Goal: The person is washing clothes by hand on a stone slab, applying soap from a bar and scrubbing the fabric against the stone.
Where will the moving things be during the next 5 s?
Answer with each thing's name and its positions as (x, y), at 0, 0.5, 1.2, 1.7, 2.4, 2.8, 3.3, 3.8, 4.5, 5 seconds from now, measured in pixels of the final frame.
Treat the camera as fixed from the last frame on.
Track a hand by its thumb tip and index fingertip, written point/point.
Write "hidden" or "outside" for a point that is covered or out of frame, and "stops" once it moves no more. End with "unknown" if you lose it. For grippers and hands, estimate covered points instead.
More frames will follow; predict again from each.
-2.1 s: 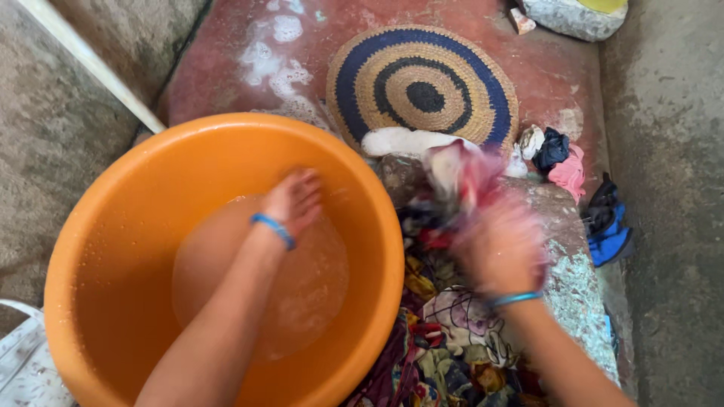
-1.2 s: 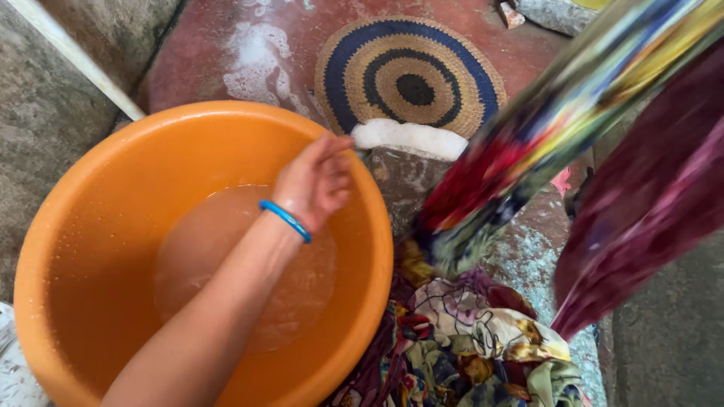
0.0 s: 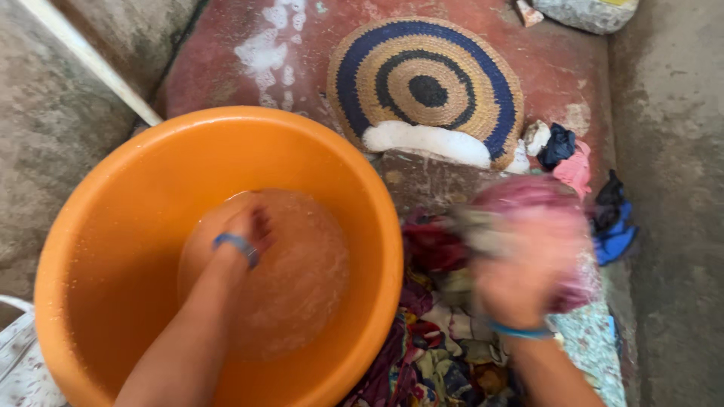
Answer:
multicolored floral and maroon cloth: (475, 294) (455, 297) (473, 310) (471, 324) (465, 316) (464, 336) (481, 364) (473, 370) (494, 337) (500, 340)
left hand: (253, 194)/(271, 199) (420, 236)/(452, 243) (511, 259)/(491, 265) (501, 262)/(481, 261) (482, 239)/(471, 209) (482, 273)/(473, 246) (498, 312)/(477, 291) (486, 276)/(470, 287) outside/(580, 401) (507, 234)/(519, 209)
right hand: (462, 245)/(471, 232) (449, 243)/(450, 231) (525, 257)/(518, 246) (503, 268)/(489, 289) (483, 237)/(487, 227) (473, 257)/(480, 244) (494, 311)/(488, 299) (492, 274)/(482, 285) (617, 269)/(617, 260) (535, 367)/(551, 364)

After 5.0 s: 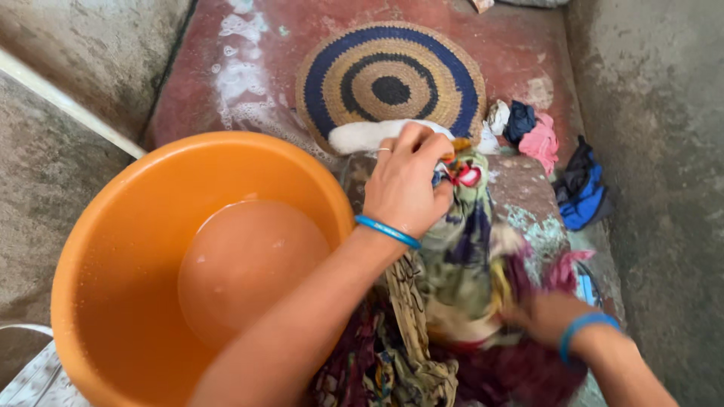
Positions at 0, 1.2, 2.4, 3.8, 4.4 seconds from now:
multicolored floral and maroon cloth: (458, 288) (440, 264) (446, 254) (464, 275) (449, 269)
left hand: (436, 189)/(440, 164) (341, 172)/(378, 179) (324, 154)/(352, 143) (225, 236)/(239, 240) (313, 159)/(340, 157)
right hand: (504, 312)/(524, 309) (405, 177)/(414, 163) (396, 209)/(390, 180) (415, 241)/(428, 209) (423, 182)/(430, 165)

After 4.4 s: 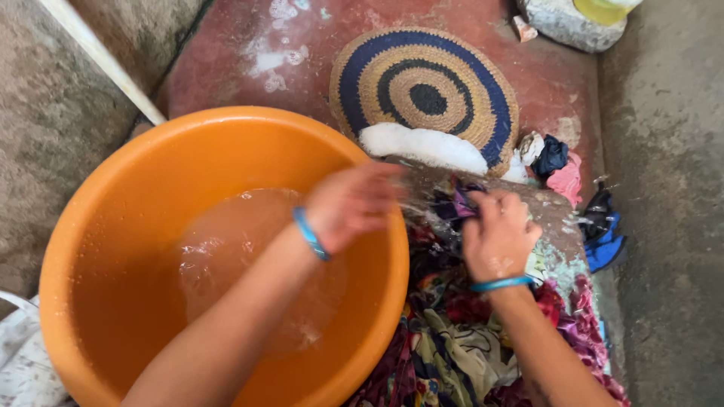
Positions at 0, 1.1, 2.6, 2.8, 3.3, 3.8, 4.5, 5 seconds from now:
multicolored floral and maroon cloth: (475, 317) (477, 320) (460, 342) (466, 361) (470, 384) (460, 381) (463, 378) (468, 297)
left hand: (367, 176)/(389, 178) (513, 209)/(485, 171) (458, 266)/(441, 230) (492, 293)/(464, 279) (462, 303)/(453, 292) (462, 281)/(442, 290) outside/(442, 392) (505, 286)/(556, 255)
right hand: (464, 221)/(472, 204) (498, 237)/(515, 220) (469, 262)/(468, 264) (484, 277)/(470, 273) (465, 300)/(472, 300) (475, 276)/(463, 284) (479, 263)/(473, 271) (489, 368)/(487, 353)

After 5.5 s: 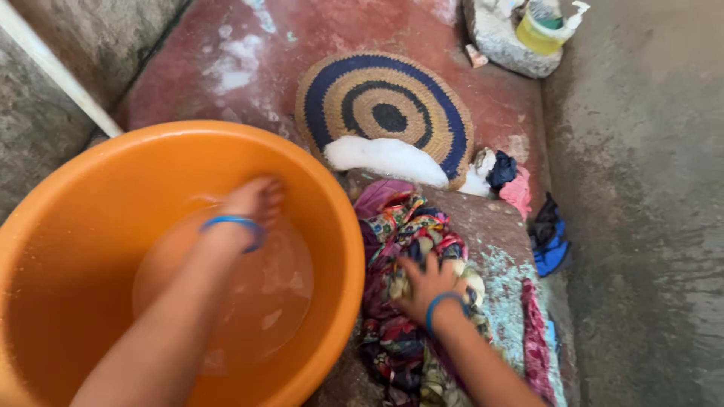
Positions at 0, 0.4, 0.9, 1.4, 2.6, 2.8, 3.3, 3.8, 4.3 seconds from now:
multicolored floral and maroon cloth: (419, 288) (427, 285) (433, 286) (425, 282) (425, 290) (422, 293) (430, 293) (431, 301) (442, 301)
left hand: (269, 181)/(281, 189) (260, 209)/(294, 222) (288, 188)/(303, 191) (230, 215)/(259, 231) (394, 211)/(418, 211) (331, 186)/(351, 192) (221, 245)/(232, 250) (449, 218)/(437, 201) (459, 268)/(452, 248)
right hand: (398, 296)/(401, 256) (466, 244)/(484, 215) (473, 231)/(489, 209) (392, 256)/(410, 214) (400, 248)/(407, 231) (427, 265)/(427, 241) (406, 261)/(413, 237) (420, 246)/(440, 219) (461, 272)/(462, 272)

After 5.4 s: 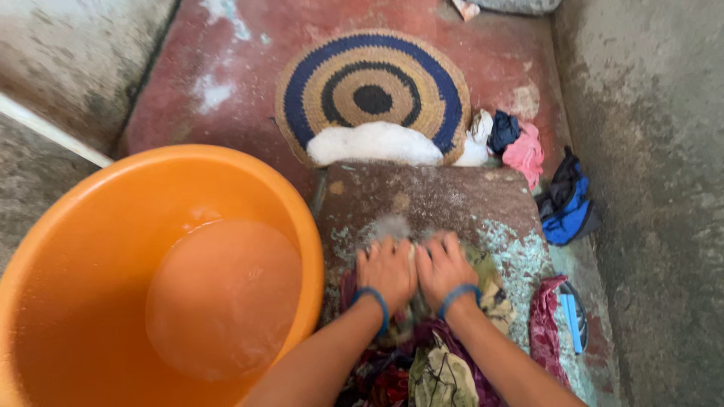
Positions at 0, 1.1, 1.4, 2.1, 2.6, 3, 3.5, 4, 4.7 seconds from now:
multicolored floral and maroon cloth: (424, 322) (414, 330) (429, 369) (424, 338) (424, 342) (426, 342) (433, 366) (453, 389) (388, 319)
left hand: (412, 262)/(404, 255) (413, 252)/(390, 235) (427, 385)/(417, 356) (414, 293)/(405, 281) (404, 293)/(398, 286) (406, 291)/(398, 284) (426, 309)/(417, 272) (428, 373)/(415, 311) (387, 251)/(368, 226)
right hand: (421, 254)/(425, 251) (417, 249)/(430, 238) (433, 373)/(438, 336) (419, 275)/(420, 277) (408, 264)/(415, 271) (412, 263)/(417, 268) (431, 328)/(427, 282) outside/(452, 374) (390, 312)/(389, 298)

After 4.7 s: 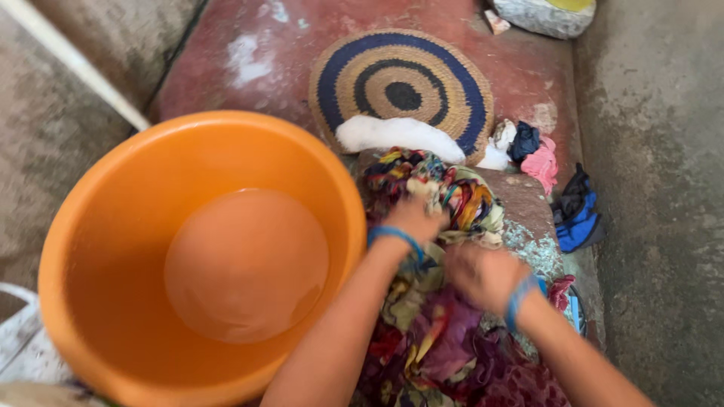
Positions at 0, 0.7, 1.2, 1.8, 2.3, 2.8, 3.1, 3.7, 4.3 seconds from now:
multicolored floral and maroon cloth: (447, 283) (455, 272) (441, 248) (438, 273) (442, 278) (448, 271) (462, 271) (461, 293) (461, 315)
left hand: (450, 219)/(429, 197) (332, 172)/(364, 187) (327, 129)/(342, 133) (289, 188)/(312, 196) (316, 154)/(328, 154) (372, 188)/(382, 218) (481, 193)/(466, 201) (462, 237)/(455, 235) (451, 305)/(446, 296)
right hand: (453, 273)/(450, 262) (501, 238)/(501, 239) (423, 233)/(431, 203) (457, 295)/(466, 295) (440, 236)/(451, 219) (433, 242)/(435, 220) (466, 218)/(464, 210) (472, 247)/(475, 224) (471, 297)/(469, 286)

